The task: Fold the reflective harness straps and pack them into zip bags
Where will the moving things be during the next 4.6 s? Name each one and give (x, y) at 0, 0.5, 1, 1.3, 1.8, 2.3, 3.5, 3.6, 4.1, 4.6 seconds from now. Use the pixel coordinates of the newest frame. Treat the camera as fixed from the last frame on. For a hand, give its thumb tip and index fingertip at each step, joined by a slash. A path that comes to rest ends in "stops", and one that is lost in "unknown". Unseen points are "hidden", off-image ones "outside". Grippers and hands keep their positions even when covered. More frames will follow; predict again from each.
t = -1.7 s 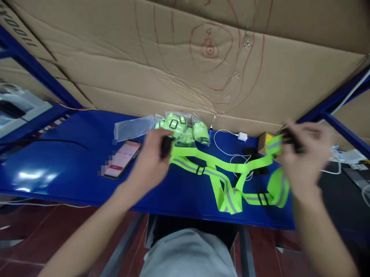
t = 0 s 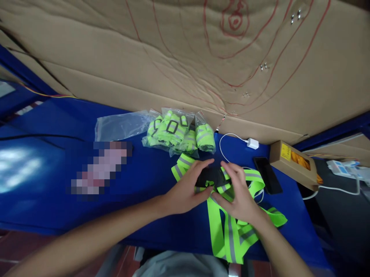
neon green reflective harness: (225, 208) (228, 215) (220, 220) (221, 219) (212, 220) (213, 207) (206, 218) (206, 215) (200, 222) (203, 223)
left hand: (211, 187)/(214, 161) (214, 199)/(217, 166) (218, 201)/(214, 185) (220, 205)/(225, 190) (221, 222)/(218, 218) (219, 195)/(217, 166) (221, 209)/(220, 194) (219, 204)/(222, 192) (216, 205)/(225, 189) (219, 222)/(222, 213)
right hand: (216, 192)/(222, 162) (223, 188)/(220, 187) (219, 203)/(220, 176) (229, 183)/(221, 180) (242, 173)/(242, 186) (235, 175)/(223, 171) (210, 203)/(213, 182) (211, 193)/(218, 171) (214, 199)/(209, 176) (218, 179)/(218, 185)

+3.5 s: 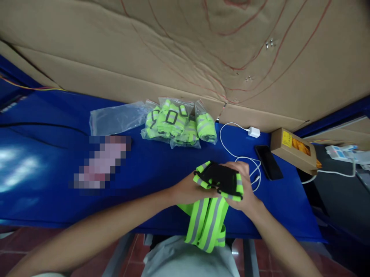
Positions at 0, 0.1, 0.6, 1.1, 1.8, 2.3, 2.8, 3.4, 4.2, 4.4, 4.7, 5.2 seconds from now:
neon green reflective harness: (211, 204) (211, 201) (206, 208) (208, 209) (207, 207) (212, 201) (206, 210) (209, 203) (203, 209) (210, 208) (206, 204) (203, 195)
left hand: (225, 195)/(223, 182) (224, 191)/(225, 180) (220, 192)/(228, 177) (224, 207)/(225, 199) (223, 204)/(221, 194) (224, 210)/(226, 214) (227, 209)/(227, 218) (226, 214)/(232, 217) (224, 213)/(226, 206) (224, 209)/(232, 200) (222, 220)/(223, 210) (221, 207)/(218, 199)
right hand: (214, 190)/(217, 170) (215, 181)/(220, 159) (218, 187)/(213, 165) (221, 167)/(221, 173) (209, 193)/(208, 165) (233, 161)/(223, 169) (219, 169)/(210, 171) (223, 170)/(217, 166) (206, 187)/(206, 167) (223, 165)/(224, 161) (226, 160)/(216, 167) (215, 182)/(211, 160)

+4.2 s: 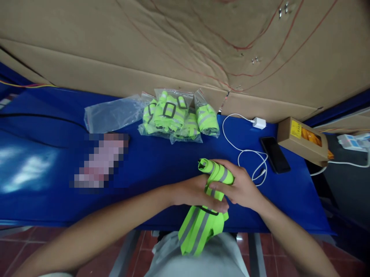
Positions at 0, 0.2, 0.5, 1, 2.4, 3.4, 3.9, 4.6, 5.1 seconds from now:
neon green reflective harness: (207, 208) (214, 207) (210, 202) (207, 193) (224, 173) (223, 172) (222, 187) (216, 162) (218, 160)
clear plastic zip bag: (113, 115) (113, 115) (113, 115) (113, 115) (113, 115) (113, 115) (113, 115) (113, 115) (126, 107)
left hand: (230, 212)/(232, 203) (230, 209)/(238, 197) (228, 218)/(228, 208) (226, 205)/(222, 196) (235, 201)/(231, 171) (228, 194)/(225, 192) (225, 202)/(224, 162) (219, 160)/(208, 154) (131, 115)/(127, 108)
right hand: (210, 184)/(209, 163) (227, 161)/(228, 156) (230, 155)/(219, 162) (220, 179)/(214, 155) (223, 165)/(235, 149) (233, 150)/(218, 153) (219, 164)/(209, 173) (211, 170)/(215, 152) (219, 164)/(218, 150)

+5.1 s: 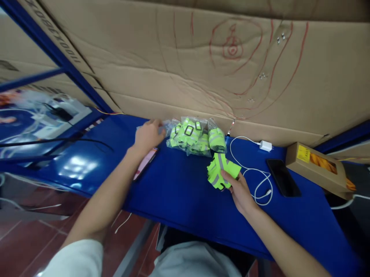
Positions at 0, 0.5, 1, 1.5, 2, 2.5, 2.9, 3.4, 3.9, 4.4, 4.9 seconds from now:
neon green reflective harness: (222, 171) (221, 173) (230, 166) (238, 161) (236, 161) (232, 166) (233, 165) (238, 162) (239, 162) (237, 162) (234, 164)
clear plastic zip bag: (162, 128) (139, 127) (201, 196) (203, 183) (196, 177) (195, 179) (195, 183) (196, 185) (197, 182) (197, 178) (197, 177)
left hand: (164, 132)/(163, 128) (133, 136)/(129, 138) (224, 183)/(212, 187) (220, 205)/(225, 171) (215, 196)/(219, 166) (222, 201)/(216, 168) (221, 204)/(220, 169) (222, 209)/(221, 170) (221, 201)/(220, 172) (223, 194)/(219, 164) (223, 192)/(219, 163)
right hand: (221, 173)/(223, 164) (220, 173)/(220, 167) (231, 167)/(231, 162) (237, 162)/(240, 156) (235, 161)/(238, 154) (230, 168)/(233, 159) (229, 170)/(236, 156) (233, 166)/(243, 154) (234, 165)/(245, 153) (232, 166)/(242, 155) (229, 168)/(239, 157)

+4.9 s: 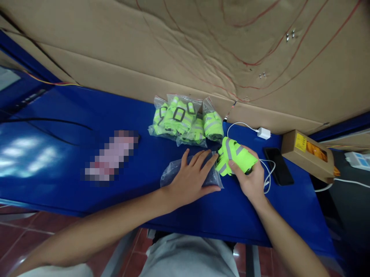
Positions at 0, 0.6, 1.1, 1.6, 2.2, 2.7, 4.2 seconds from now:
neon green reflective harness: (235, 157) (251, 159) (240, 198) (240, 203) (234, 203) (239, 211) (233, 177)
clear plastic zip bag: (193, 175) (199, 187) (185, 199) (187, 205) (179, 200) (183, 182) (189, 174)
left hand: (222, 189)/(217, 155) (224, 196)/(225, 151) (218, 182)/(233, 170) (220, 194)/(230, 169) (213, 195)/(229, 178) (209, 156)/(219, 158) (217, 199)/(226, 163)
right hand: (230, 162)/(240, 148) (259, 158)/(246, 150) (257, 206)/(230, 174) (255, 213)/(227, 181) (248, 212)/(220, 181) (255, 222)/(224, 193) (230, 172)/(227, 164)

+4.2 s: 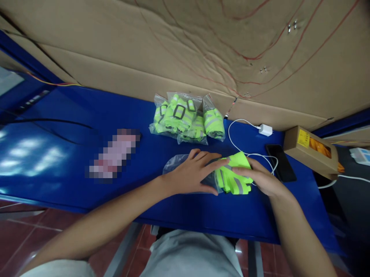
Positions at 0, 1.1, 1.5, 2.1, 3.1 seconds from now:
neon green reflective harness: (234, 174) (222, 172) (221, 170) (217, 167) (217, 164)
clear plastic zip bag: (191, 172) (185, 171) (181, 165) (186, 170) (188, 179)
left hand: (219, 196)/(228, 160) (215, 189)/(229, 163) (211, 184)/(234, 167) (213, 186)/(223, 150) (218, 192)/(220, 145)
right hand: (231, 169)/(228, 161) (218, 177)/(220, 158) (216, 175)/(220, 156) (214, 169)/(222, 154) (216, 178)/(217, 156)

